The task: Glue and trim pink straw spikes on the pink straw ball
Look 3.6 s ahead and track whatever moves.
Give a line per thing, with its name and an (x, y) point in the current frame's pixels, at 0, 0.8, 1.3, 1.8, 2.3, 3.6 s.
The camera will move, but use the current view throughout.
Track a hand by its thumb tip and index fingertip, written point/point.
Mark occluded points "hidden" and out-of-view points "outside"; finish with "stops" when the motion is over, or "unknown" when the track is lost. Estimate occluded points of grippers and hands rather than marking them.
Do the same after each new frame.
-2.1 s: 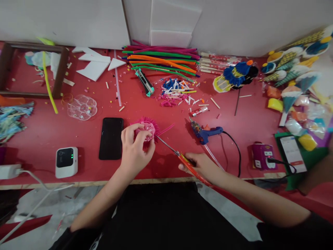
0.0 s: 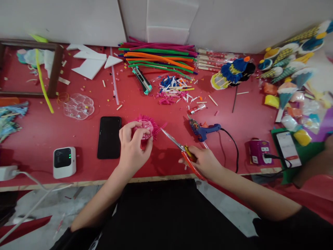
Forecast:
thin pink straw offcuts: (163, 128) (163, 128) (160, 100) (115, 81) stops
left hand: (148, 137)/(149, 136) (148, 138)/(148, 136) (147, 138)/(147, 136) (147, 138)/(148, 135) (145, 137)/(140, 124) (145, 145)/(141, 127)
right hand: (177, 157)/(188, 159) (166, 128)/(160, 124) (161, 105)/(156, 102) (122, 81)/(120, 75) (155, 121)/(153, 121) (151, 137)/(156, 142)

